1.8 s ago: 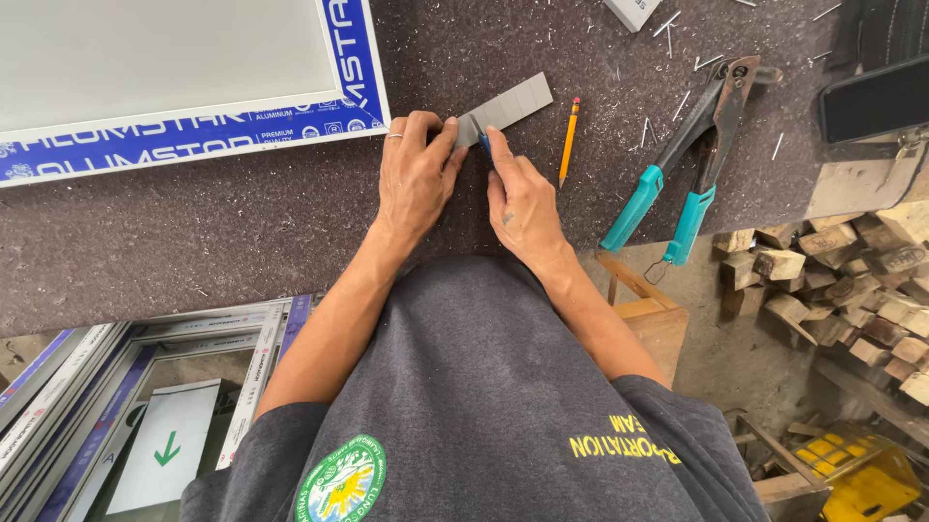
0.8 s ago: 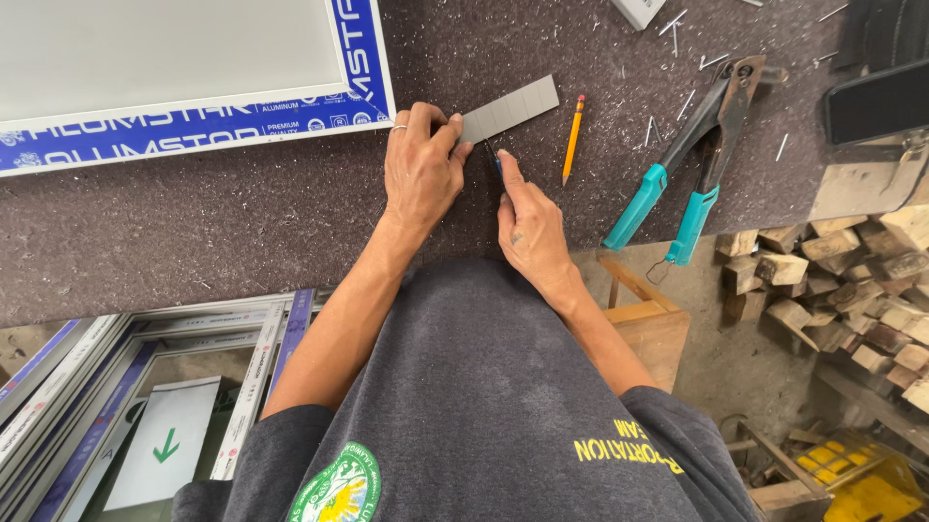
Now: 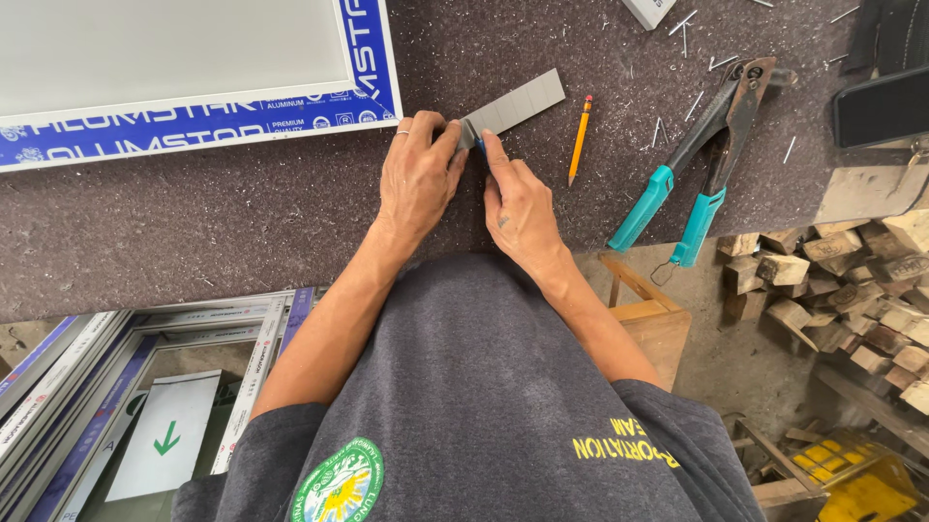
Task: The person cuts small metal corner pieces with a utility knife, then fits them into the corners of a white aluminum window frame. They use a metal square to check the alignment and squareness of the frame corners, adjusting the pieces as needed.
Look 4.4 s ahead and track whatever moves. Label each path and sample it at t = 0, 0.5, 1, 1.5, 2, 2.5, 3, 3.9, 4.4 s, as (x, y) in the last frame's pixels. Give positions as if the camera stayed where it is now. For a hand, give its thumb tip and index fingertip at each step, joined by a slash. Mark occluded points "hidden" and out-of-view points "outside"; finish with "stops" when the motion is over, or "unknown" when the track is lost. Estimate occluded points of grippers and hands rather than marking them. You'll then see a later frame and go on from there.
grey metal strip: (508, 107) (509, 107) (510, 111) (507, 109) (508, 109) (510, 108) (507, 112) (505, 104) (490, 175)
blue utility knife: (482, 149) (468, 119) (469, 135) (481, 163) (481, 142) (485, 119) (476, 124) (623, 258) (606, 293)
left hand: (461, 152)/(457, 122) (460, 146)/(453, 120) (457, 149)/(454, 125) (454, 160)/(444, 125) (457, 154)/(452, 136) (456, 153)/(452, 132) (456, 154)/(451, 138) (468, 130)/(461, 105) (490, 201)/(468, 196)
right hand: (492, 180)/(488, 131) (490, 178)/(487, 127) (496, 198)/(492, 148) (488, 191)/(486, 143) (479, 184)/(478, 134) (480, 187)/(477, 136) (481, 190)/(477, 139) (540, 195)/(559, 164) (517, 162)/(508, 172)

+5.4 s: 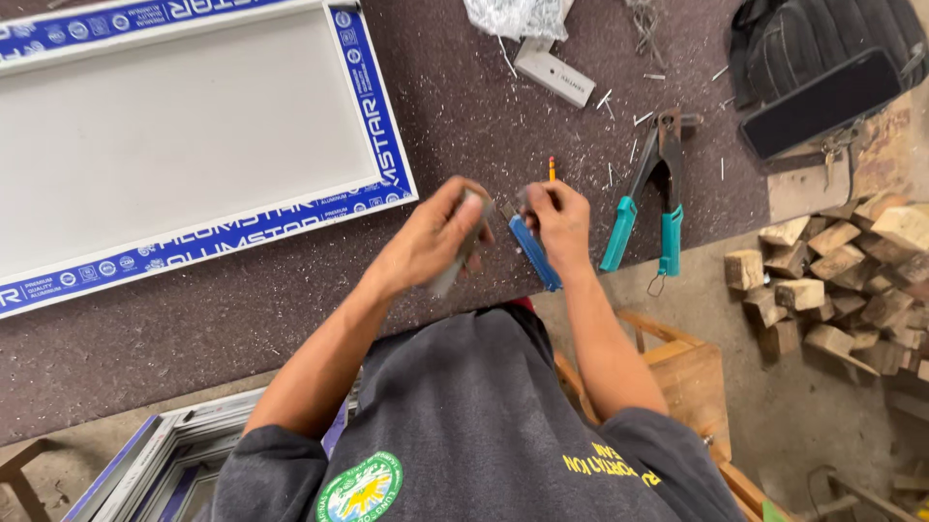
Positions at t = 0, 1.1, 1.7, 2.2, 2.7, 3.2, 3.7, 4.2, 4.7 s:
grey metal strip: (463, 249) (440, 270) (453, 229) (467, 251) (490, 224) (470, 269) (468, 254) (465, 223) (457, 190)
small white metal piece: (527, 200) (576, 198) stops
left hand: (480, 214)/(486, 211) (466, 243)/(475, 261) (456, 226)/(450, 248) (476, 225)/(463, 239) (495, 235)/(488, 248) (484, 255)/(486, 273) (482, 244)/(475, 254) (475, 236)/(458, 239) (461, 197)/(437, 203)
right hand: (534, 187)/(528, 193) (479, 213)/(486, 248) (463, 215)/(476, 226) (492, 206)/(507, 218) (506, 212)/(511, 222) (493, 222)/(484, 255) (494, 221)/(488, 244) (482, 215)/(490, 234) (470, 189)/(480, 198)

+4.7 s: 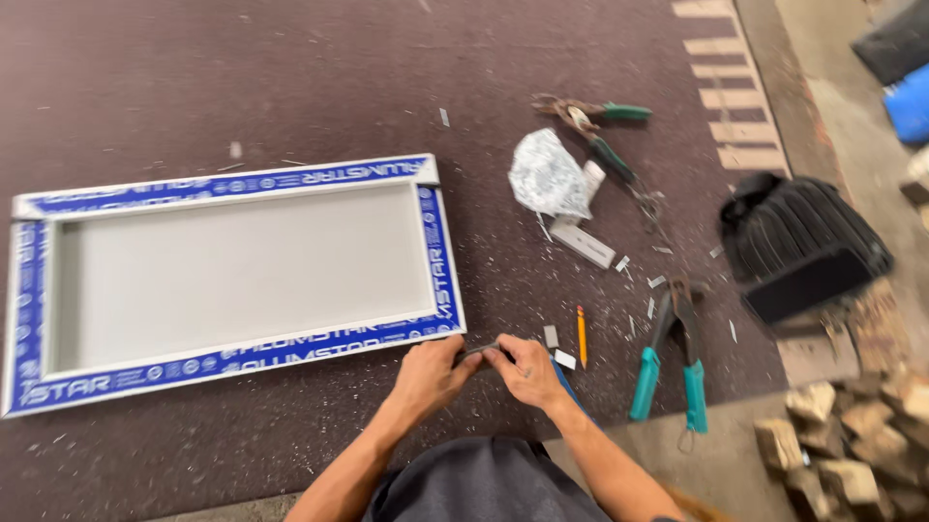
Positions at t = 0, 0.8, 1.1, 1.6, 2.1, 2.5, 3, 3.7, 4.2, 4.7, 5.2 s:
grey metal strip: (476, 351) (489, 344) (496, 322) (511, 335) (501, 338) (497, 358) (485, 352) (483, 321) (488, 325) (489, 327) (496, 303)
small grey metal piece: hidden hidden hidden (553, 327) (578, 324) stops
left hand: (479, 356)/(458, 361) (485, 358)/(482, 360) (497, 330)/(495, 331) (509, 344)/(508, 346) (499, 347)/(502, 354) (507, 356)/(507, 373) (493, 340)/(495, 361) (487, 335)/(481, 338) (492, 337)/(486, 331) (495, 341)/(492, 333) (500, 307)/(495, 308)
right hand: (487, 350)/(496, 359) (493, 344)/(495, 337) (508, 314)/(514, 314) (541, 318)/(543, 323) (527, 327)/(517, 350) (511, 345)/(507, 373) (503, 333)/(501, 357) (497, 323)/(500, 318) (519, 324)/(516, 324) (509, 338)/(507, 323) (508, 299)/(514, 301)

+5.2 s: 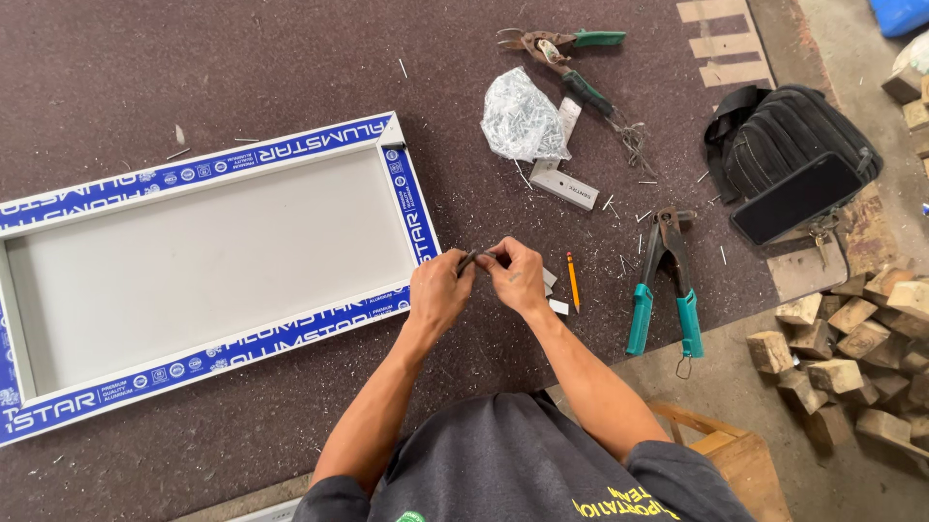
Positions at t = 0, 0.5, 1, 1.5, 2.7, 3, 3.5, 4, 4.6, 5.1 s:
grey metal strip: (466, 262) (481, 275) (480, 306) (483, 306) (476, 317) (480, 307) (474, 294) (475, 263) (494, 282) (502, 296)
small grey metal piece: (489, 255) (513, 258) (543, 262) stops
small grey metal piece: hidden hidden hidden hidden hidden hidden hidden (507, 257) (525, 260) (547, 263)
left hand: (471, 266)/(466, 268) (483, 277)/(480, 270) (496, 307)/(482, 329) (495, 308)/(486, 325) (481, 326)/(480, 320) (489, 330)/(491, 319) (475, 305)/(463, 307) (481, 270)/(478, 274) (500, 294)/(499, 293) (508, 305)/(491, 321)
right hand: (479, 258)/(485, 258) (515, 259)/(502, 271) (509, 280)/(506, 311) (503, 274)/(500, 307) (500, 312)/(494, 309) (495, 312)/(498, 306) (482, 296)/(483, 289) (494, 261)/(500, 262) (512, 266)/(510, 280) (518, 271)/(518, 304)

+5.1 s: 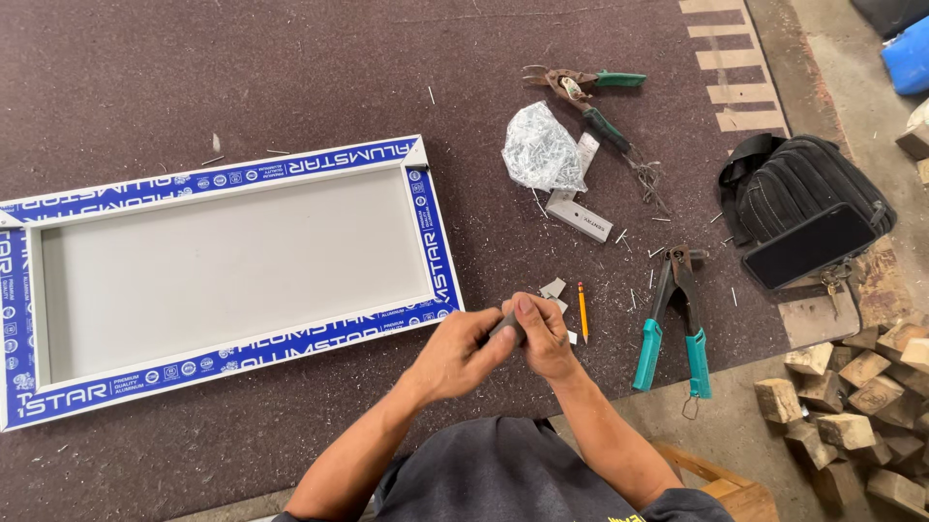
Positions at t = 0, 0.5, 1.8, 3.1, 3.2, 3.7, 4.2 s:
grey metal strip: (507, 325) (501, 325) (492, 329) (497, 327) (500, 322) (517, 331) (510, 371)
small grey metal piece: hidden hidden hidden (512, 325) (522, 322) (539, 302) (539, 302)
left hand: (512, 335)/(494, 350) (508, 338)/(499, 344) (503, 340)/(498, 336) (505, 331)/(497, 333) (507, 326)/(506, 326) (524, 337)/(521, 330) (517, 377)/(511, 363)
right hand: (525, 300)/(522, 333) (521, 314)/(518, 334) (506, 312)/(503, 316) (510, 326)/(518, 328) (520, 325)/(524, 319) (532, 316)/(526, 320) (519, 353)/(507, 368)

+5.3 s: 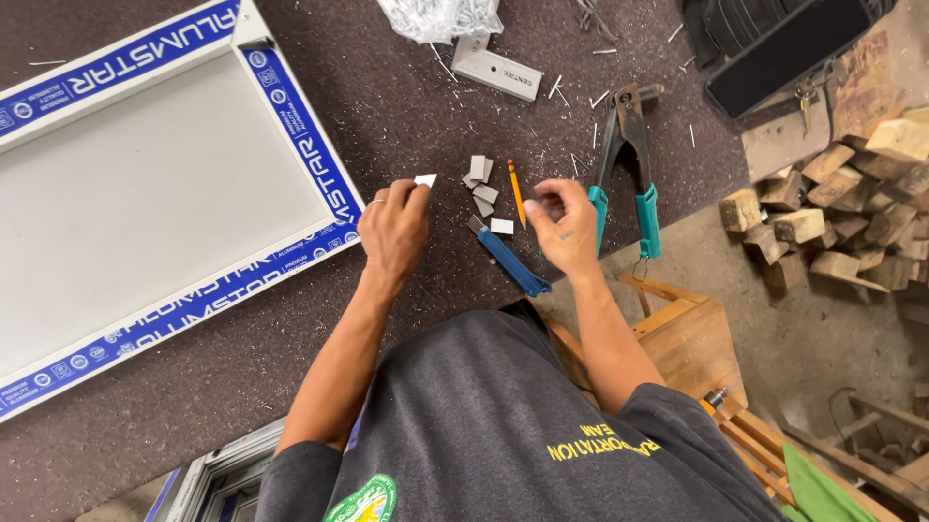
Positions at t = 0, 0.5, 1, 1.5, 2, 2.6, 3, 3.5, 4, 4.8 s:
grey metal strip: (421, 183) (428, 170) (459, 88) (466, 89) (460, 86) (461, 90) (455, 89) (449, 100) (393, 165) (384, 252)
teal-handled rivet gun: (624, 171) (638, 167) (587, 213) (525, 157) (496, 153) (519, 147) (545, 144) (616, 141) stops
left hand: (422, 194)/(421, 189) (426, 178)/(418, 155) (459, 100)/(465, 75) (457, 99)/(464, 76) (455, 102)/(461, 73) (451, 102)/(458, 77) (448, 100)/(455, 76) (441, 106)/(443, 90) (396, 209)/(383, 168) (388, 275)/(373, 260)
right hand: (528, 205)/(541, 190) (614, 182)/(662, 131) (585, 225)/(590, 175) (532, 184)/(532, 141) (511, 168)/(505, 125) (532, 173)/(528, 128) (543, 153)/(551, 111) (518, 118)/(509, 102) (413, 148)/(404, 145) (393, 241)/(394, 240)

